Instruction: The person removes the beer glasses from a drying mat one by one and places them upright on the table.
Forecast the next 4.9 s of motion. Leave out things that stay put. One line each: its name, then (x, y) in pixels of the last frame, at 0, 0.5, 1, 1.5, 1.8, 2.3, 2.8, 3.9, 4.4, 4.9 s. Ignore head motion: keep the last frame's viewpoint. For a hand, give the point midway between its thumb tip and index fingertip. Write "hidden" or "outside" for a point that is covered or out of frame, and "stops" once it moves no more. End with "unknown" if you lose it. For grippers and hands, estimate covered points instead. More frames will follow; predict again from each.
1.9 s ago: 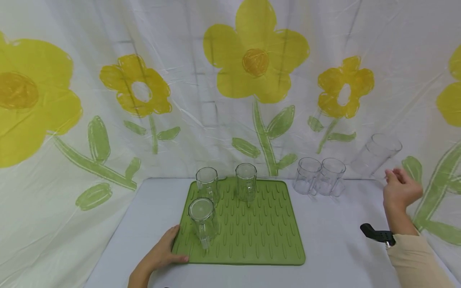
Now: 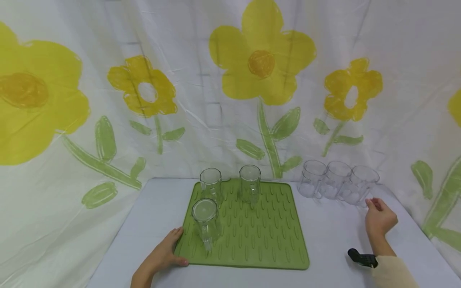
clear beer mug: (207, 220) (207, 220) (207, 220) (207, 220) (207, 220) (207, 220) (207, 220) (208, 219) (212, 218) (216, 217)
right hand: (369, 199) (370, 199) (330, 201) (282, 210) (253, 215) (217, 237) (204, 244) (205, 241) (216, 235) (227, 227)

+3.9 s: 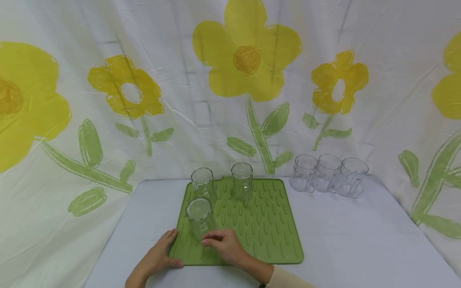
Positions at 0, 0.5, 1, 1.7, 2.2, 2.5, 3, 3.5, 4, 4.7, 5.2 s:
clear beer mug: (202, 219) (205, 218) (210, 217) (219, 215) (227, 210) (232, 208) (242, 203) (246, 199) (247, 196) (249, 193) (251, 190)
right hand: (199, 242) (210, 235) (220, 226) (232, 219) (240, 214) (246, 212) (256, 206) (261, 204) (263, 203) (266, 202) (269, 200)

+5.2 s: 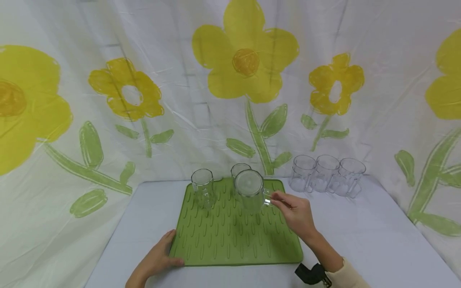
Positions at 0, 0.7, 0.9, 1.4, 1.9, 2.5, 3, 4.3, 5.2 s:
clear beer mug: (251, 190) (248, 187) (247, 188) (244, 190) (240, 195) (233, 202) (231, 205) stops
left hand: (176, 246) (182, 225) (185, 215) (195, 198) (206, 190) (219, 194) (224, 194) stops
right hand: (269, 200) (268, 199) (269, 199) (267, 199) (263, 204) (254, 211) (252, 214) (247, 217) (256, 197)

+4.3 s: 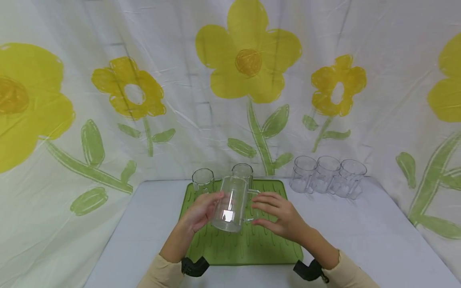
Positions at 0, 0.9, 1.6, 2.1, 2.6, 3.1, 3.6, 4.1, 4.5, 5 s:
clear beer mug: (231, 204) (232, 206) (235, 208) (237, 210) (239, 213) (241, 213) (240, 211) (240, 209) (247, 202) (262, 192)
left hand: (225, 197) (224, 196) (227, 201) (228, 204) (230, 207) (232, 207) (231, 205) (232, 205) (230, 206) (222, 209)
right hand: (248, 216) (258, 197) (260, 194) (257, 197) (258, 202) (260, 203) (259, 201) (262, 199) (268, 196) (285, 192)

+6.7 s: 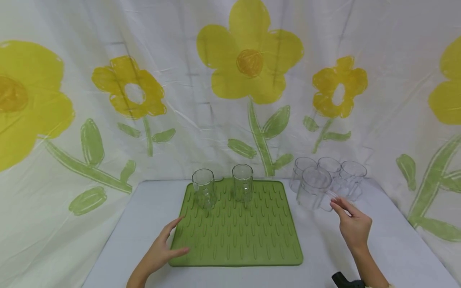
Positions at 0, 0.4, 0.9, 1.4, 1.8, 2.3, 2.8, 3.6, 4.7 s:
clear beer mug: (313, 189) (315, 192) (316, 198) stops
left hand: (183, 232) (178, 236) (176, 247) stops
right hand: (332, 201) (333, 205) (334, 210) (328, 213) (325, 215) (330, 210) (329, 193) (278, 184) (242, 197)

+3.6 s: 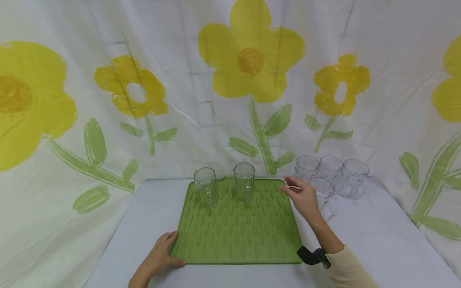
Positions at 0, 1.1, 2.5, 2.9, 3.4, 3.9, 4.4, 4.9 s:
right hand: (280, 182) (243, 196) (253, 190) (254, 188) (257, 189) (260, 191) (262, 189) (265, 187)

